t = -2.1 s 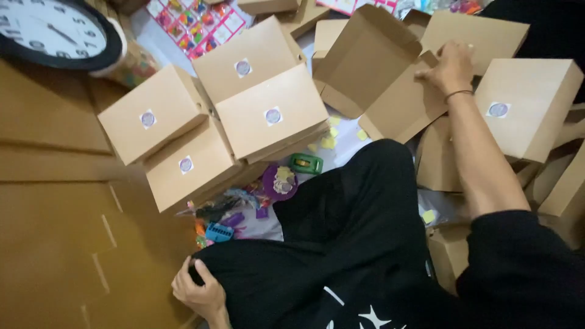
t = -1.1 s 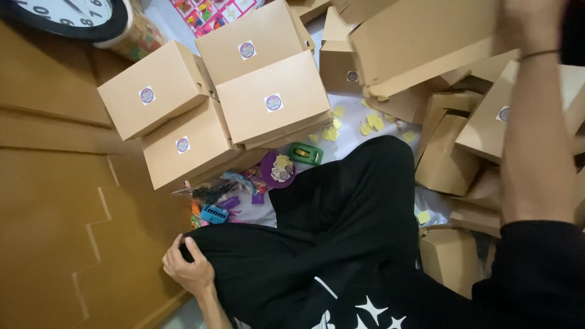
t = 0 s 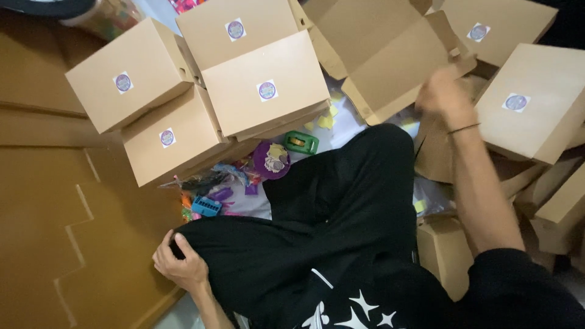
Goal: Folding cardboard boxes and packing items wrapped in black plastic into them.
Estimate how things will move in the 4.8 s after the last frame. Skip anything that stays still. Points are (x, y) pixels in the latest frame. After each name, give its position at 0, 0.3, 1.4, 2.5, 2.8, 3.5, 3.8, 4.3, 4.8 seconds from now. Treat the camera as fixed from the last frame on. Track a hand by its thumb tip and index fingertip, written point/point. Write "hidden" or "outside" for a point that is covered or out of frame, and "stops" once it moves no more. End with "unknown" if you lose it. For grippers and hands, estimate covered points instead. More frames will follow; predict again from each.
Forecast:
brown cardboard clamshell box with round sticker: (441, 142) (448, 125) (492, 149) (270, 228) (255, 242) (269, 251) (279, 252) (236, 318) (235, 324)
left hand: (178, 237)/(173, 233) (177, 238)/(172, 234) (183, 238)/(178, 234) (239, 259)/(241, 238) (230, 265)/(222, 245) (233, 264)/(227, 243) (234, 265)/(227, 244) (250, 241)/(230, 224) (283, 196)/(279, 185)
right hand: (431, 87)/(433, 91) (410, 98)/(416, 95) (542, 112)/(514, 103) (401, 209)/(383, 160) (342, 173)/(332, 153) (324, 181)/(315, 158) (330, 169)/(320, 166) (303, 189)/(298, 179) (288, 196)/(282, 189)

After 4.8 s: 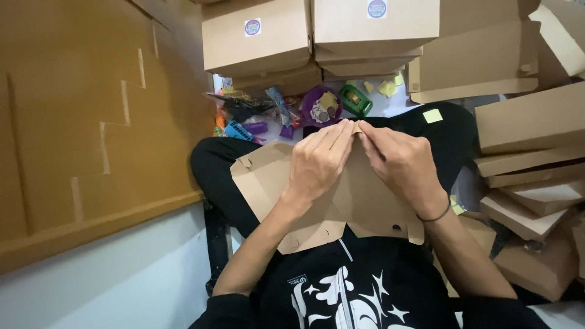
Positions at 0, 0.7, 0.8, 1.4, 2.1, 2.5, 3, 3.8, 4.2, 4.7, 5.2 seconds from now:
brown cardboard clamshell box with round sticker: (329, 194) (316, 177) (312, 168) (301, 168) (291, 169) (292, 167) (285, 168) stops
left hand: (352, 135)/(354, 122) (306, 110)/(318, 96) (290, 106)/(307, 87) (246, 113)/(257, 101) (339, 113)/(350, 118) (346, 134)/(344, 127) (339, 135)/(333, 134) (342, 134)/(338, 134) (341, 138)/(338, 136) (338, 136)/(337, 134) (330, 136)/(330, 137)
right hand: (362, 132)/(359, 123) (361, 147)/(363, 113) (375, 146)/(372, 123) (358, 121)/(361, 108) (349, 138)/(355, 121) (348, 140)/(352, 133) (345, 132)/(345, 135) (343, 128)/(343, 133) (343, 133)/(341, 128) (341, 129)/(339, 126) (336, 134)/(340, 124)

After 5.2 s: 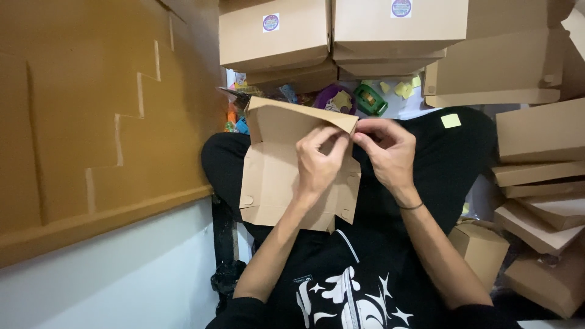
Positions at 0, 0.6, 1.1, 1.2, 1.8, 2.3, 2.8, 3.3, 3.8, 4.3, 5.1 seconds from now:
brown cardboard clamshell box with round sticker: (298, 163) (296, 160) (339, 145) (342, 149) (352, 171) (350, 175) (342, 163) (349, 141) (357, 147) (356, 154) (329, 155)
left hand: (345, 136)/(346, 137) (363, 112)/(356, 122) (326, 110)/(307, 66) (317, 118)/(297, 55) (312, 113)/(315, 99) (300, 117)/(307, 113) (280, 110)/(286, 109) (258, 134)/(285, 118) (299, 167)/(308, 151) (309, 168)/(307, 159) (291, 169)/(270, 154)
right hand: (352, 134)/(357, 124) (346, 141)/(362, 105) (408, 95)/(403, 92) (415, 91)/(407, 84) (411, 102)/(391, 86) (390, 111)/(377, 92) (419, 129)/(400, 104) (399, 147)/(390, 143) (412, 155)/(403, 154) (396, 164)/(396, 160) (385, 158)/(383, 148)

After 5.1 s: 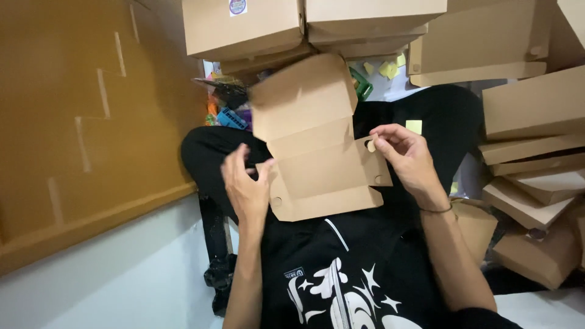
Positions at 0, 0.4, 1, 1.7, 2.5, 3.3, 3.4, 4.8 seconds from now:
brown cardboard clamshell box with round sticker: (315, 142) (314, 148) (311, 146) (314, 146) (325, 170) (309, 166) stops
left hand: (277, 160)/(254, 145) (357, 122)/(345, 127) (352, 162)/(342, 154) (353, 154)/(353, 153) (375, 149)/(363, 152) (331, 146)/(325, 147) (327, 148)/(322, 148) (352, 147)/(348, 141)
right hand: (373, 142)/(370, 131) (366, 157)/(362, 144) (367, 161)/(377, 143) (379, 121)/(367, 107) (363, 149)/(335, 139) (348, 152)/(320, 136) (353, 148)/(320, 133) (353, 134)/(354, 137)

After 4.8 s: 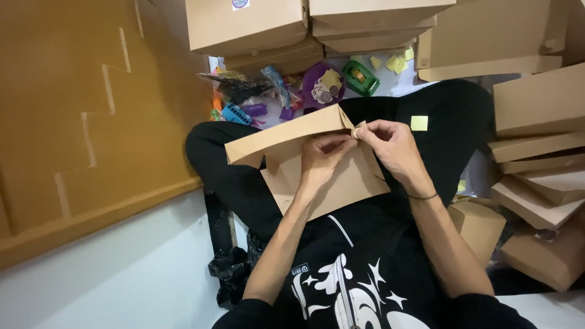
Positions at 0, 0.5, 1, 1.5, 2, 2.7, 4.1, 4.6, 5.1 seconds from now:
brown cardboard clamshell box with round sticker: (311, 160) (311, 165) (311, 160) (310, 159) (306, 162) (329, 142) (348, 138) (363, 145) (367, 145)
left hand: (355, 144)/(351, 138) (355, 147)/(351, 142) (353, 141)/(352, 139) (344, 139)/(345, 139) (343, 144)/(346, 146) (340, 163)/(336, 165) (289, 148)/(287, 139) (314, 153)/(305, 146) (312, 154)/(305, 149)
right hand: (356, 130)/(357, 134) (357, 134)/(357, 136) (359, 137)/(360, 135) (357, 138)/(355, 132) (346, 147)/(350, 128) (378, 132)/(378, 126) (314, 143)/(319, 140) (316, 157)/(317, 149) (325, 159)/(330, 143)

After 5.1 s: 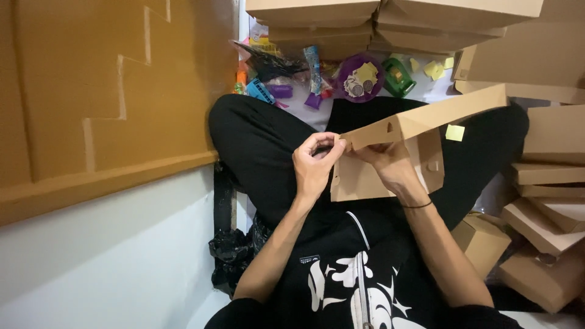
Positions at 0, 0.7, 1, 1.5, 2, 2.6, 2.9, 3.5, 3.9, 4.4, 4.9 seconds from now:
brown cardboard clamshell box with round sticker: (404, 144) (408, 155) (409, 151) (414, 147) (382, 139) (410, 129) (421, 93) (444, 72) (425, 77) (370, 94) (390, 170)
left hand: (346, 144)/(338, 138) (351, 150)/(345, 138) (350, 146)/(350, 125) (343, 138)/(353, 123) (326, 125)/(325, 106) (367, 90)/(375, 50) (361, 80)/(372, 40) (313, 116)/(326, 45) (349, 138)/(365, 117) (369, 235)/(374, 217) (386, 128)/(401, 105)
right hand: (355, 152)/(360, 136) (359, 160)/(376, 140) (361, 154)/(365, 143) (344, 139)/(350, 144) (461, 166)/(490, 126) (482, 128)/(469, 105) (501, 92)/(479, 69) (513, 97)/(496, 82) (519, 93)/(490, 77) (480, 117)/(483, 69) (432, 122)/(432, 98)

